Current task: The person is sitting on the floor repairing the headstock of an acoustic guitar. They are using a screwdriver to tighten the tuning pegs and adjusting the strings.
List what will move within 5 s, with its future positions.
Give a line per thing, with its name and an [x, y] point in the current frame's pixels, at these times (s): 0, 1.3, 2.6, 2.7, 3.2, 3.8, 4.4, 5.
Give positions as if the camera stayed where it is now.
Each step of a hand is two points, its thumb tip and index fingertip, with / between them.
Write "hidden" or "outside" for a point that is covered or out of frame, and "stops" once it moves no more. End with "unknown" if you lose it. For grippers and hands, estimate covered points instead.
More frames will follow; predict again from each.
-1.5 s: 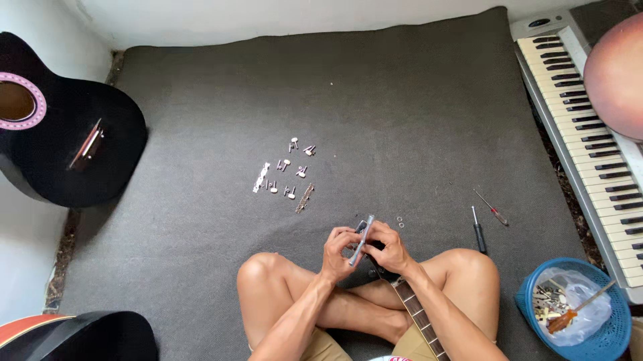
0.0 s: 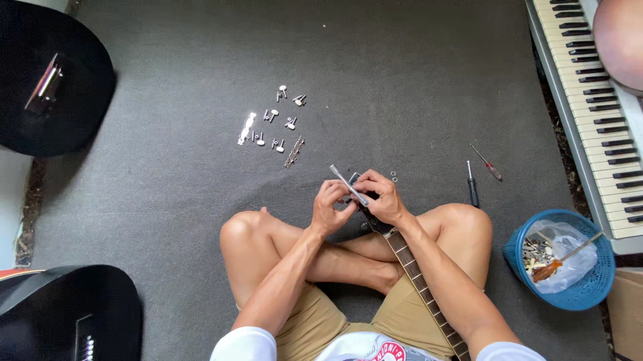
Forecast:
silver Y-shaped socket wrench: [351, 188] [360, 188] [363, 176] [364, 181] [358, 189] stops
left hand: [356, 200]/[353, 197] [343, 195]/[352, 187] [357, 200]/[358, 195] [356, 201]/[358, 195] [352, 203]/[356, 195] [356, 204]/[357, 194] [361, 199]/[354, 195] [358, 199]/[356, 194]
right hand: [351, 195]/[354, 192] [350, 195]/[360, 195] [370, 177]/[370, 176] [369, 180]/[367, 176] [361, 190]/[364, 191] [364, 186]/[368, 194] [363, 200]/[363, 193] [355, 197]/[357, 197]

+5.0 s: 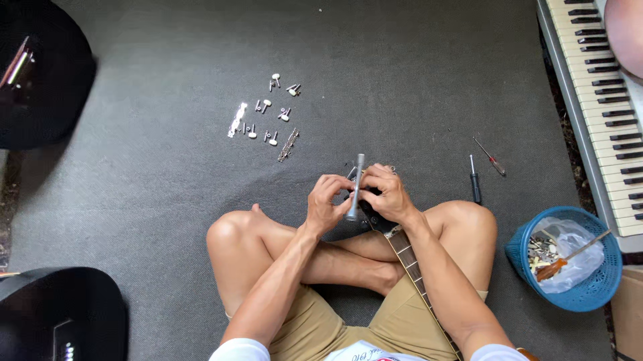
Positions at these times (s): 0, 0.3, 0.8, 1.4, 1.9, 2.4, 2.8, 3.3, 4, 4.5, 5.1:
right hand: [353, 193]/[355, 193] [348, 189]/[356, 190] [353, 191]/[356, 191] [348, 190]/[356, 192] [352, 189]/[356, 186] [348, 191]/[356, 193] [349, 192]/[354, 191] [350, 190]/[353, 191] [348, 193]/[351, 186] [356, 193]/[353, 173] [371, 190]/[355, 190]

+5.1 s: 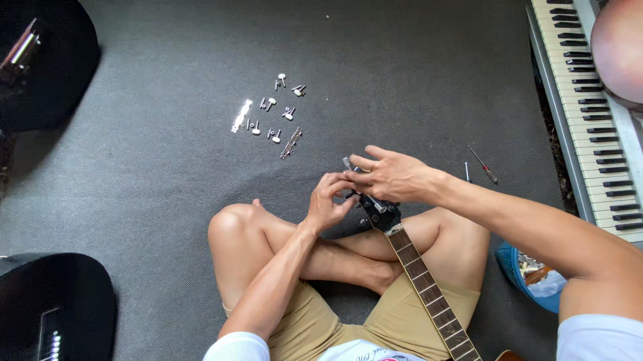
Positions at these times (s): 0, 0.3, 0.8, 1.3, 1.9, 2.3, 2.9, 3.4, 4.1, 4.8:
left hand: [358, 194]/[354, 190] [354, 190]/[349, 175] [355, 193]/[352, 180] [358, 197]/[351, 180] [350, 187]/[346, 173] [351, 184]/[345, 178] [345, 186]/[338, 178] [341, 174]/[339, 165] [353, 162]/[346, 157] [348, 169]/[345, 153]
right hand: [374, 188]/[357, 188] [376, 188]/[362, 186] [356, 195]/[365, 183] [353, 186]/[362, 183] [355, 183]/[361, 182] [378, 174]/[376, 173] [391, 178]/[383, 175] [390, 193]/[382, 188] [385, 207]/[377, 195] [380, 208]/[377, 202]

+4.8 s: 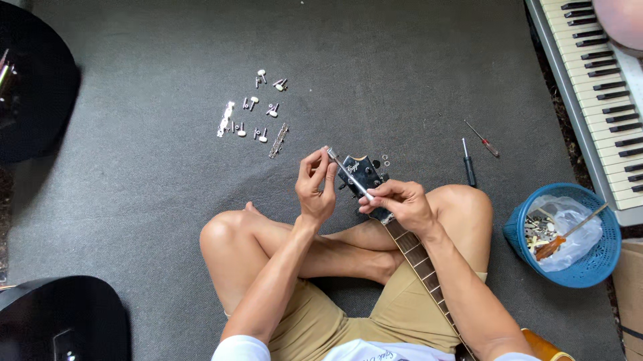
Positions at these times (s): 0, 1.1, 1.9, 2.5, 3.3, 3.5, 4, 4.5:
left hand: [333, 164]/[327, 148] [350, 172]/[331, 147] [350, 174]/[340, 146] [348, 174]/[348, 148] [346, 168]/[353, 152] [346, 168]/[352, 153] [346, 169]/[356, 156] [349, 170]/[360, 159]
right hand: [371, 200]/[367, 194] [389, 183]/[383, 186] stops

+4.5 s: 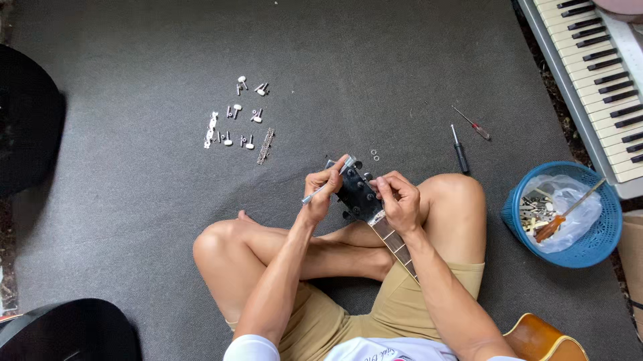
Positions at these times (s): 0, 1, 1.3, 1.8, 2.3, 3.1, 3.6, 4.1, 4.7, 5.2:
silver Y-shaped socket wrench: [329, 182] [334, 187] [290, 176] [309, 182] [310, 180] [306, 189] [336, 200] [358, 184] [342, 192] [344, 186]
acoustic guitar with black headstock and amber body: [395, 242] [394, 244] [394, 243] [393, 238] [393, 236] [391, 243] [392, 255] stops
left hand: [335, 170]/[345, 159] [336, 176]/[352, 164] [300, 169]/[288, 149] [333, 185]/[318, 180] [334, 186]/[315, 177] [300, 173]/[318, 162] [319, 191]/[346, 170] [309, 188]/[305, 170] [346, 201]/[343, 192] [348, 198]/[345, 192]
right hand: [379, 179]/[371, 183] [380, 179]/[372, 184] [380, 177]/[372, 182] [378, 175]/[370, 180] [377, 174]/[369, 179] [367, 182]/[362, 188] [339, 210]/[339, 204] [370, 185]/[363, 183] [352, 190]/[350, 192] [355, 200]/[349, 180]

